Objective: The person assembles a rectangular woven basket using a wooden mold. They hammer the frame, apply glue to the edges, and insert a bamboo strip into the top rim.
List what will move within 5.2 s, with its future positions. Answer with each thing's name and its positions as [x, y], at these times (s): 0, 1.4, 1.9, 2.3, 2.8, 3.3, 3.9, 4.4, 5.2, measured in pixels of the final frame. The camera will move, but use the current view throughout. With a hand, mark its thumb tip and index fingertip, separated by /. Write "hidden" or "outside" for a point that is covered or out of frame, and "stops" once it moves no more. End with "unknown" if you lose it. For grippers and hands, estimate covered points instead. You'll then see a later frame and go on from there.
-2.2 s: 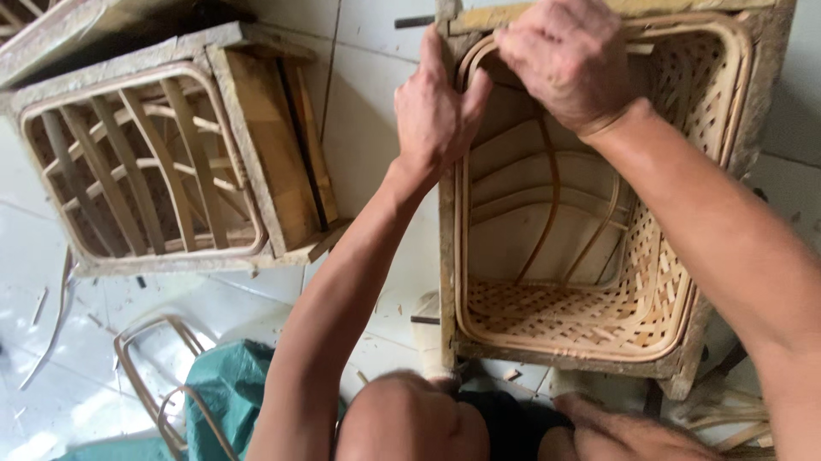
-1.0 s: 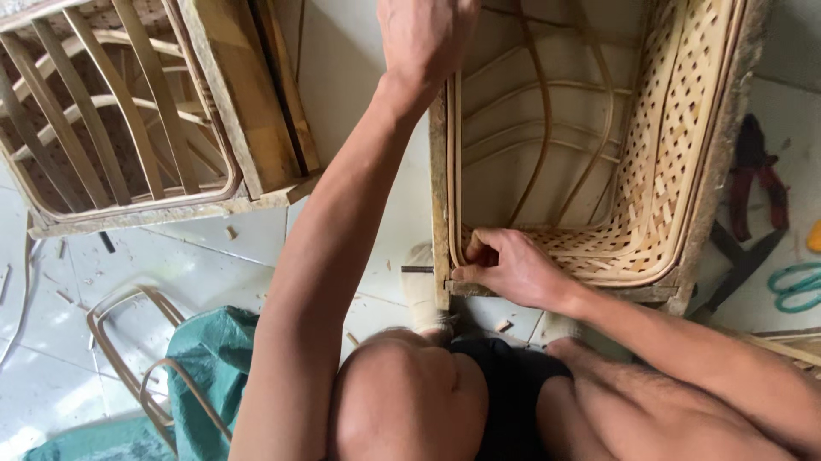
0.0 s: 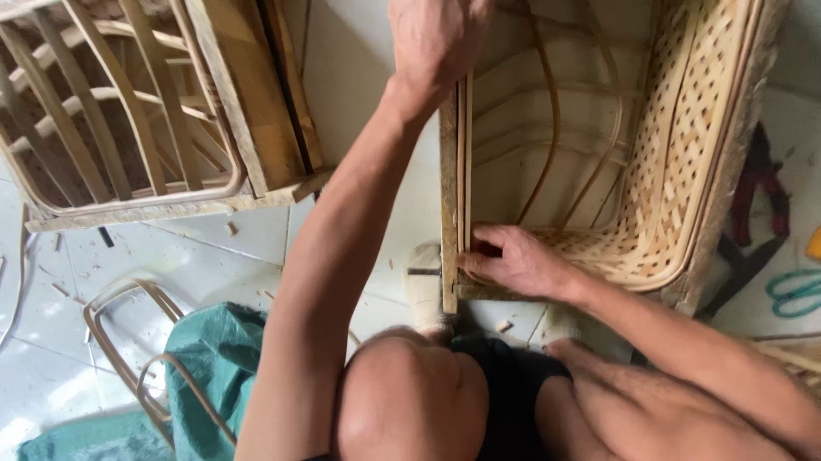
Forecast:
woven basket in wooden mold: [593, 122] [550, 141] [573, 131] [576, 128] [570, 123] [567, 119] [569, 117] [538, 98] [585, 122]
yellow-handled pruning shears: [815, 243] [815, 243] [815, 243] [815, 243] [815, 243] [815, 243] [815, 243] [815, 243] outside
bamboo rim strip: [468, 192] outside outside outside outside outside outside outside outside

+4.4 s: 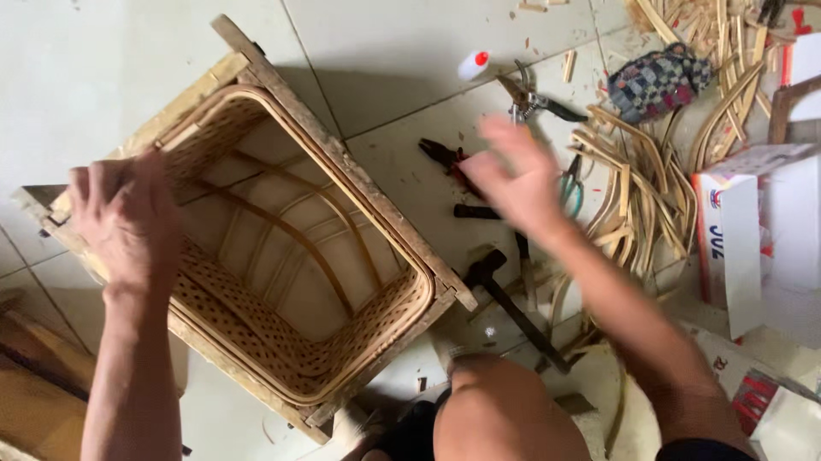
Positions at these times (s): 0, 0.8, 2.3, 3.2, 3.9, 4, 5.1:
woven basket in wooden mold: [267, 237] [277, 245] [284, 254] [305, 223] [259, 237] [265, 248] [323, 203]
yellow-handled pruning shears: [529, 102] [607, 103] [237, 198] hidden hidden hidden [365, 108]
bamboo rim strip: [190, 128] [173, 145] [178, 150] hidden hidden hidden [249, 143]
left hand: [150, 169]/[161, 184] [161, 184]/[159, 165] [181, 188]/[166, 156] [199, 170]/[189, 153] [238, 210]/[217, 190] [241, 204]/[219, 184] [256, 188]/[234, 181]
right hand: [478, 160]/[491, 117] [600, 76]/[587, 74] [260, 222]/[262, 206] [265, 177]/[264, 177] unknown

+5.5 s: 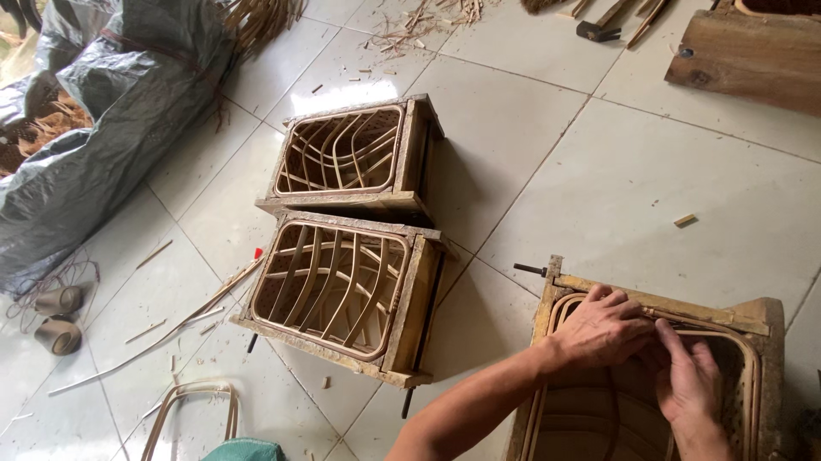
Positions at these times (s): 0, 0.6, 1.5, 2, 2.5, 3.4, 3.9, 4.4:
woven basket in wooden mold: [648, 391] [655, 401] [651, 381] [607, 414] [599, 422] [602, 390] [597, 387] [589, 378]
bamboo rim strip: [657, 323] [665, 329] [677, 334] [634, 319] [635, 313] [638, 313] [704, 439] [693, 414]
left hand: [648, 341]/[650, 324] [649, 351]/[658, 341] [653, 356]/[678, 347] [612, 338]/[641, 333] [604, 326]/[618, 319] [615, 317]/[612, 317] unknown
right hand: [662, 325]/[666, 326] [672, 335]/[670, 333] [708, 355]/[712, 342] [652, 325]/[649, 320] [640, 314]/[635, 306] unknown

